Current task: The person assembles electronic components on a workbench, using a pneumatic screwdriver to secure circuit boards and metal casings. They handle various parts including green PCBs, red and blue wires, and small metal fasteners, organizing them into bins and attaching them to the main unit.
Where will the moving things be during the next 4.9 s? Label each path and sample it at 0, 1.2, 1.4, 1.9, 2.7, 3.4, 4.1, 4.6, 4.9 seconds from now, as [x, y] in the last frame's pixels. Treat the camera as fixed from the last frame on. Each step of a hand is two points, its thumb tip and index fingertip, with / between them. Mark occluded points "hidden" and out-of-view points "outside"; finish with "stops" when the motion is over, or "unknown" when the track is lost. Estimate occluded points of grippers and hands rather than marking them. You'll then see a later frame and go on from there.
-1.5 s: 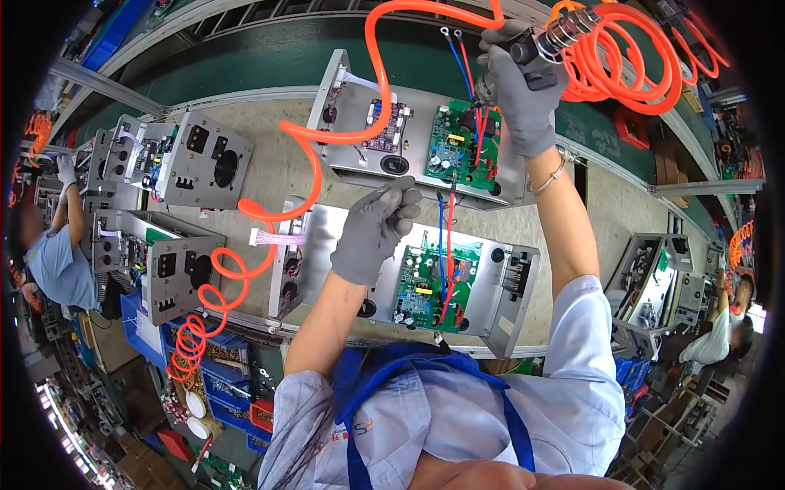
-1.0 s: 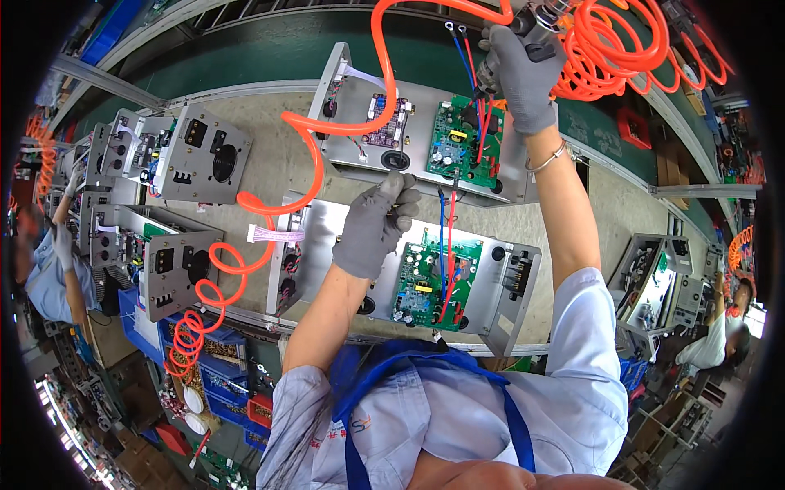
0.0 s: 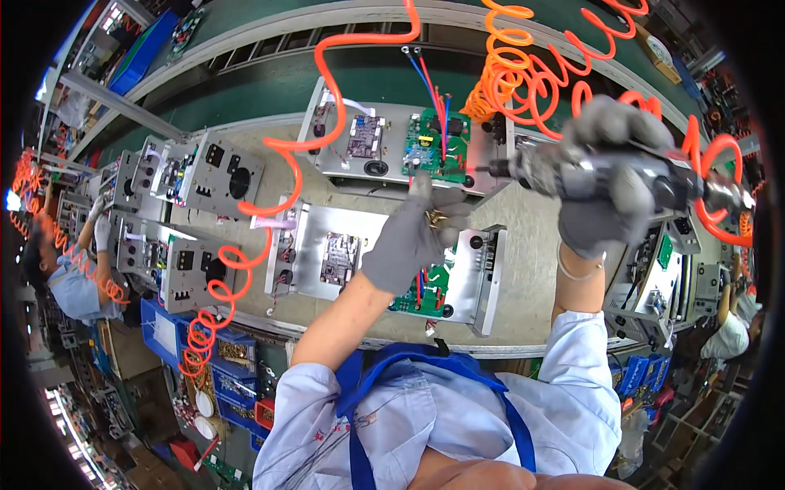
pneumatic screwdriver: [595, 175] [470, 46] [539, 60] [608, 237] [509, 66] [509, 46] [515, 391] [488, 377] [468, 253]
handful of brass screws: [435, 218] hidden hidden hidden [347, 282] hidden hidden hidden hidden
left hand: [424, 180]/[457, 197] [387, 228]/[403, 221] [399, 221]/[417, 215] [408, 201]/[425, 202] [335, 263]/[354, 257] [349, 289]/[363, 275] [331, 341]/[358, 321] [354, 303]/[383, 295] [355, 323]/[371, 306]
right hand: [619, 180]/[647, 115] [442, 46]/[447, 32] [523, 66]/[516, 30] [633, 250]/[665, 160] [487, 66]/[489, 48] [490, 53]/[488, 46] [588, 417]/[634, 408] [548, 403]/[586, 370] [436, 249]/[435, 204]

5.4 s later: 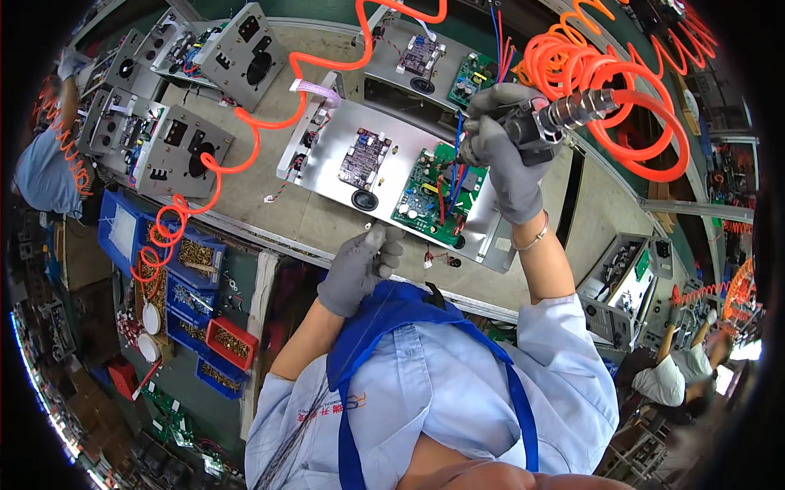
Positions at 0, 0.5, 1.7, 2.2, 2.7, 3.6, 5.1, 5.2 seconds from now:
pneumatic screwdriver: [521, 132] [566, 171] [603, 239] [554, 152] [543, 146] [611, 285] [604, 164] [620, 169]
handful of brass screws: hidden hidden hidden hidden hidden hidden [359, 271] [343, 276]
left hand: [378, 232]/[396, 231] [413, 223]/[426, 219] [442, 199]/[469, 215] [452, 236]/[466, 235] [449, 241]/[459, 234] [449, 220]/[463, 222] [353, 253]/[368, 246] [331, 262]/[345, 253]
right hand: [483, 125]/[497, 97] [532, 164]/[538, 118] [615, 247]/[636, 189] [518, 148]/[529, 111] [505, 145]/[511, 120] [635, 292]/[660, 249] [604, 132]/[601, 108] [624, 138]/[616, 108]

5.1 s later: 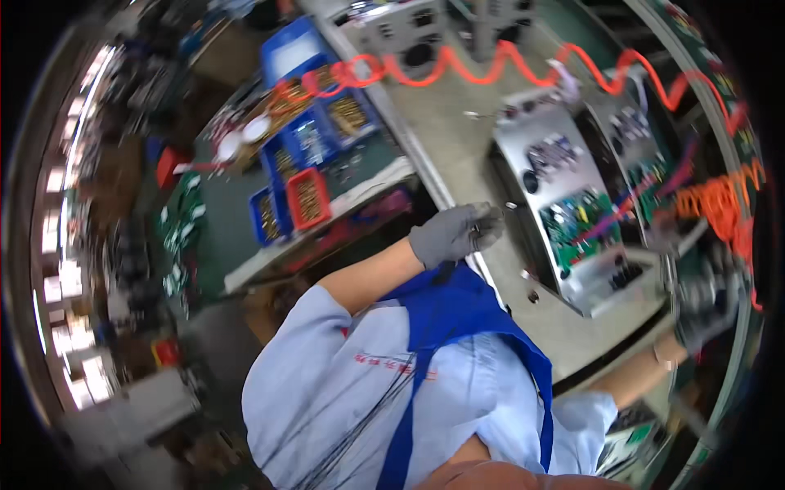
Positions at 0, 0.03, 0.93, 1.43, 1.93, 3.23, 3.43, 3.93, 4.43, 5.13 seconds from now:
pneumatic screwdriver: [697, 288] [705, 300] [644, 310] [630, 289] [608, 287] [653, 255] [667, 227] [663, 235] [665, 237] [702, 321]
handful of brass screws: [475, 230] [458, 224] hidden hidden hidden hidden hidden hidden hidden hidden
left hand: [483, 211]/[496, 218] [461, 204]/[474, 209] [284, 217]/[290, 206] [289, 221]/[293, 208] [310, 213]/[314, 199] [419, 210]/[431, 200] [421, 210]/[433, 199] [394, 211]/[404, 201] [383, 222]/[393, 208] [295, 209]/[295, 206]
right hand: [711, 261]/[717, 242] [720, 275]/[727, 249] [637, 295]/[666, 282] [607, 268]/[635, 253] [578, 267]/[588, 259] [626, 235]/[640, 212] [638, 212]/[652, 195] [642, 212]/[662, 196] [644, 215]/[654, 196] [726, 339]/[740, 295]

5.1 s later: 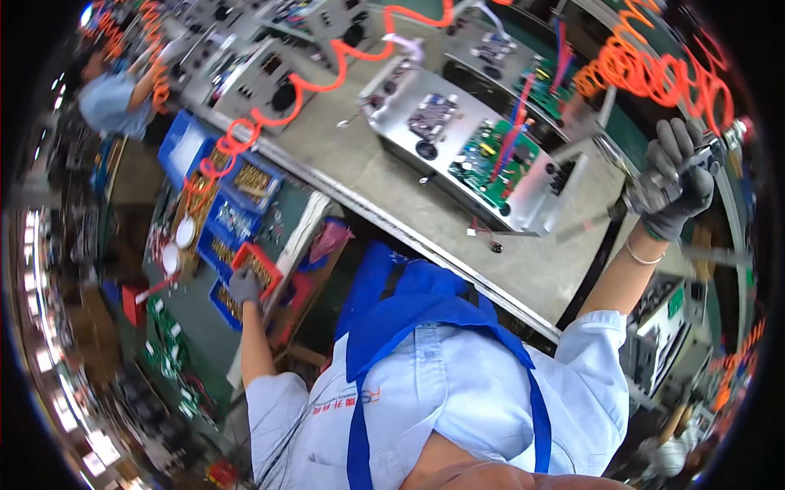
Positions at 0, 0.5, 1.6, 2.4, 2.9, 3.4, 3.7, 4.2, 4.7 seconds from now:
pneumatic screwdriver: [665, 184] [554, 240] hidden [556, 260] stops
blue wire with ring terminal: [518, 125] [518, 125] [483, 166] [483, 180] [492, 181] [495, 164] [497, 167] [511, 155] [511, 155]
red wire with ring terminal: [521, 108] [521, 108] [522, 172] [507, 180] [513, 187] [516, 185] [516, 185] [517, 190] [513, 180]
left hand: [250, 271]/[250, 267] [424, 162]/[439, 138] [463, 191]/[470, 186] [465, 202]/[468, 194] [480, 204]/[479, 196] [464, 195]/[473, 192] [472, 197]/[480, 194] [460, 206]/[453, 213] [456, 210]/[455, 206]
right hand: [699, 183]/[690, 137] [554, 248]/[563, 243] [522, 204]/[523, 199] [513, 211]/[514, 200] [513, 206]/[516, 206] [478, 180]/[485, 180] [477, 185]/[482, 181] [514, 208]/[520, 202] [483, 184]/[492, 180]

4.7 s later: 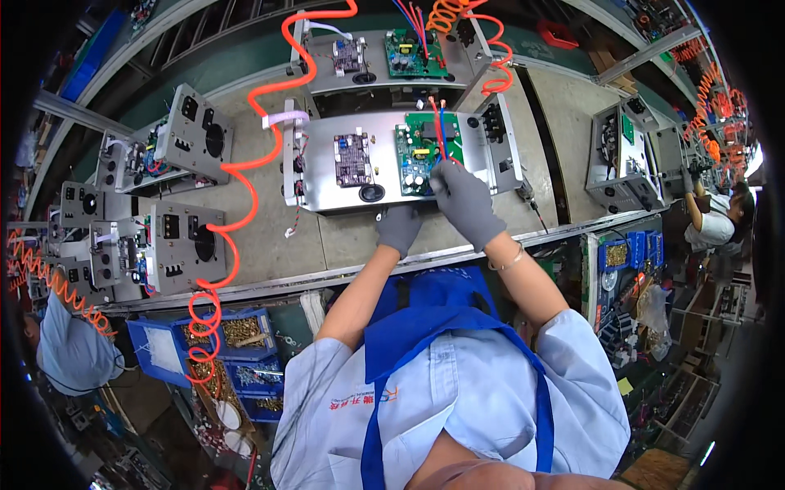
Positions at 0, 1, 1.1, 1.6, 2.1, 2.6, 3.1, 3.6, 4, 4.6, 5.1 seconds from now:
blue wire with ring terminal: hidden [402, 23] [395, 30] [386, 43] [405, 49] [410, 55] [407, 62] [407, 66] [404, 67] [390, 71] [403, 52]
red wire with ring terminal: [410, 13] [410, 13] [410, 13] [410, 13] [432, 18] [432, 34] [433, 34] [428, 43] [427, 46] hidden hidden
left hand: [416, 214]/[411, 211] [372, 28]/[374, 15] [363, 32]/[365, 26] [370, 66]/[359, 67] [407, 76]/[400, 70] [404, 78]/[397, 70] [401, 87]/[394, 77] [401, 91]/[395, 85] [401, 91]/[395, 85] [395, 95]/[389, 95] [407, 101]/[399, 109]
right hand: [433, 183]/[437, 174] [400, 1]/[387, 1] [407, 5]/[395, 7] [406, 11]/[383, 12] [446, 16]/[444, 16] [446, 60]/[442, 49] [449, 66]/[442, 54] [442, 68]/[438, 62] [440, 73]/[435, 68] [415, 71]/[407, 65] [417, 69]/[412, 65]

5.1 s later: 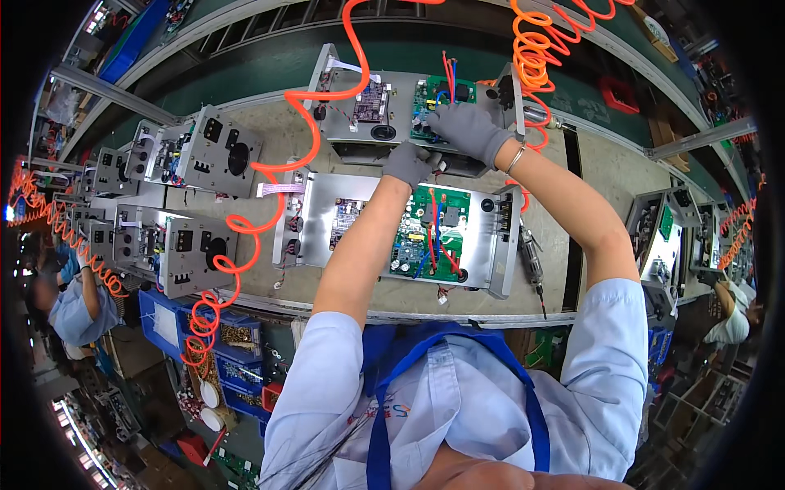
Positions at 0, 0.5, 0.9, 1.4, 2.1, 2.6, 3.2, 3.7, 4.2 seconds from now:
blue wire with ring terminal: [434, 105] [450, 110] hidden hidden hidden hidden hidden hidden hidden
white circuit breaker with wires: hidden hidden hidden hidden [617, 410] [617, 410] [613, 407] [674, 406] [540, 251]
white circuit breaker with wires: hidden hidden hidden hidden [614, 423] [614, 423] [616, 426] [639, 474] [654, 364]
left hand: [434, 156]/[425, 162] [429, 152]/[434, 150] [406, 172]/[400, 173] [395, 168]/[401, 163] [427, 138]/[427, 126] [651, 301]/[668, 278] [608, 413]/[620, 402] [666, 415]/[678, 388] [550, 279]/[524, 219]
right hand: [445, 130]/[440, 124] [450, 146]/[446, 137] [443, 137]/[440, 134] [451, 116]/[450, 117] [590, 284]/[605, 268] [613, 423]/[607, 427] [616, 421]/[612, 430] [641, 461]/[641, 470] [656, 377]/[679, 350]

